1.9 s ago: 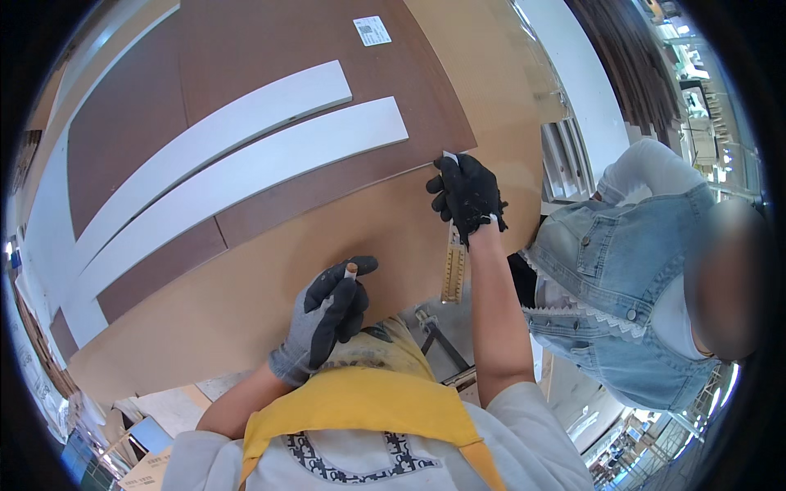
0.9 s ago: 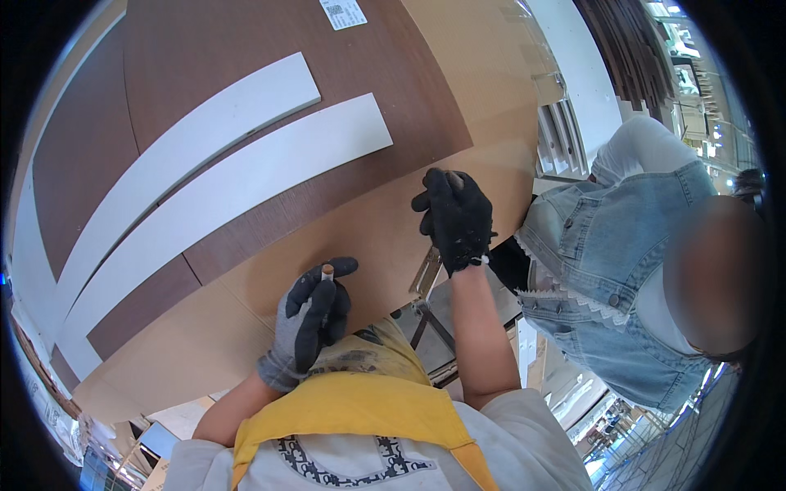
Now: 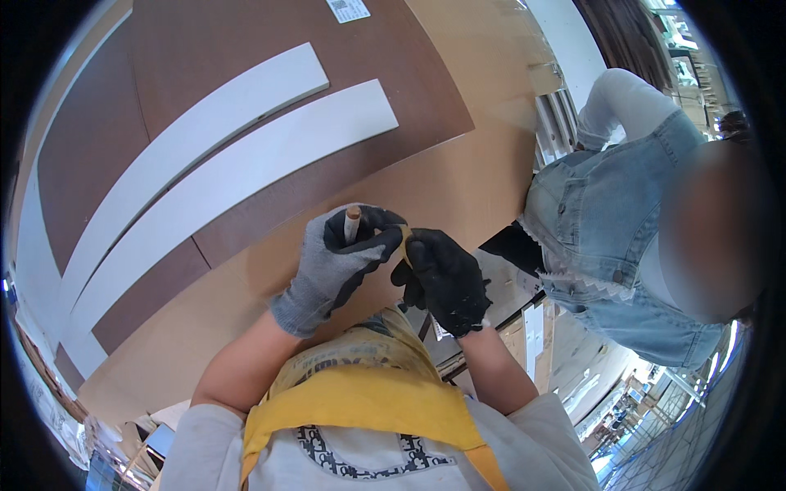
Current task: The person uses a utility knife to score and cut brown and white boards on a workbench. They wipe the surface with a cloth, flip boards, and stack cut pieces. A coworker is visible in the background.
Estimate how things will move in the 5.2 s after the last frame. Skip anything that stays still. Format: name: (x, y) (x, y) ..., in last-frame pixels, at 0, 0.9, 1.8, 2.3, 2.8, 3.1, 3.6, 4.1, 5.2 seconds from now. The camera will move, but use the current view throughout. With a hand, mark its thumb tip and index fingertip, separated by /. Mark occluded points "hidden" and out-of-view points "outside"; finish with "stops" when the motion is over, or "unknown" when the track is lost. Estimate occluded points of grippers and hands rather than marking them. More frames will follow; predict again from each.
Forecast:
utility knife: (409, 252) (450, 239) (436, 234) (418, 248) (446, 264) (476, 275) (473, 355) (196, 407) (167, 464)
white marker with brown tip: (351, 226) (372, 307) (349, 263) (359, 197) (384, 220) (425, 264) (387, 327) (157, 391) (138, 439)
left hand: (392, 238)/(395, 222) (378, 311)/(389, 292) (374, 270)/(380, 255) (406, 215)/(411, 189) (431, 240)/(433, 218) (445, 280)/(450, 259) (430, 346)/(432, 336) (159, 407)/(172, 377) (153, 453)/(143, 434)
right hand: (406, 248)/(398, 239) (444, 158)/(436, 154) (444, 152)/(434, 150) (405, 220)/(400, 209) (443, 250)/(446, 233) (456, 280)/(470, 250) (491, 290)/(475, 289) (195, 413)/(188, 401) (143, 458)/(138, 444)

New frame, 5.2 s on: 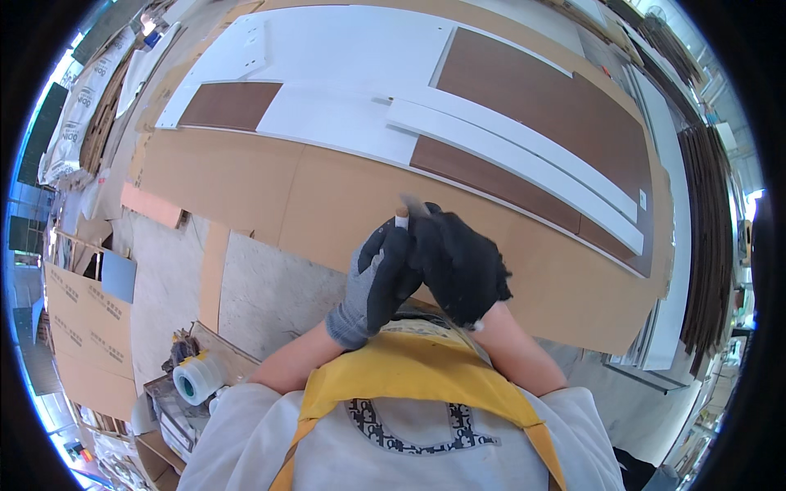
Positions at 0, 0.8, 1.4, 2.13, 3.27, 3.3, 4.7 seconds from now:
utility knife: (442, 276) (330, 222) (283, 180) (362, 207) (450, 250) (452, 250) (559, 236)
white marker with brown tip: (402, 222) (278, 191) (190, 172) (278, 135) hidden hidden hidden
long narrow white board: (534, 168) (534, 168) (534, 168) (534, 168) (503, 176) (508, 179) (421, 202)
left hand: (408, 252)/(416, 230) (304, 192)/(313, 176) (188, 167)/(219, 158) (285, 115)/(313, 103) (387, 153)/(406, 124) (387, 152)/(408, 126) (254, 140)/(268, 140)
right hand: (416, 237)/(413, 224) (318, 200)/(317, 203) (275, 170)/(278, 168) (359, 189)/(357, 190) (465, 223)/(455, 225) (466, 223)/(454, 224) (558, 230)/(564, 217)

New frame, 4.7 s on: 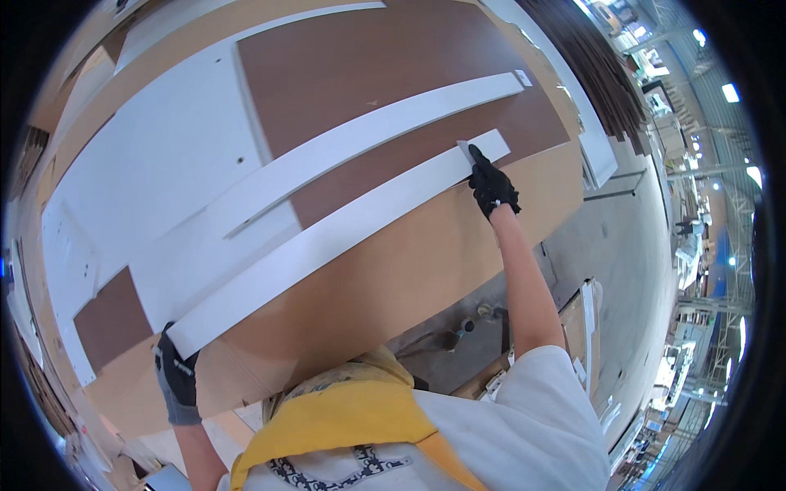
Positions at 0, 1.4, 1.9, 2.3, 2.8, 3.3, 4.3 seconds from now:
utility knife: (479, 174) (286, 355) (352, 329) (453, 205) (440, 175) (373, 220) (216, 342)
white marker with brown tip: hidden (193, 343) hidden hidden hidden (157, 399) (160, 382)
long narrow white board: (332, 237) (293, 268) (275, 279) (261, 280) (261, 272) (248, 277) (229, 306)
left hand: (163, 341)/(170, 324) (199, 342)/(198, 320) (196, 359)/(184, 335) (138, 380)/(151, 376) (140, 379)/(152, 375) (135, 371)/(149, 365) (139, 355)/(160, 350)
right hand: (475, 170)/(471, 152) (276, 350)/(266, 329) (364, 293)/(359, 274) (450, 186)/(454, 163) (432, 165)/(429, 150) (355, 219)/(355, 204) (184, 333)/(210, 317)

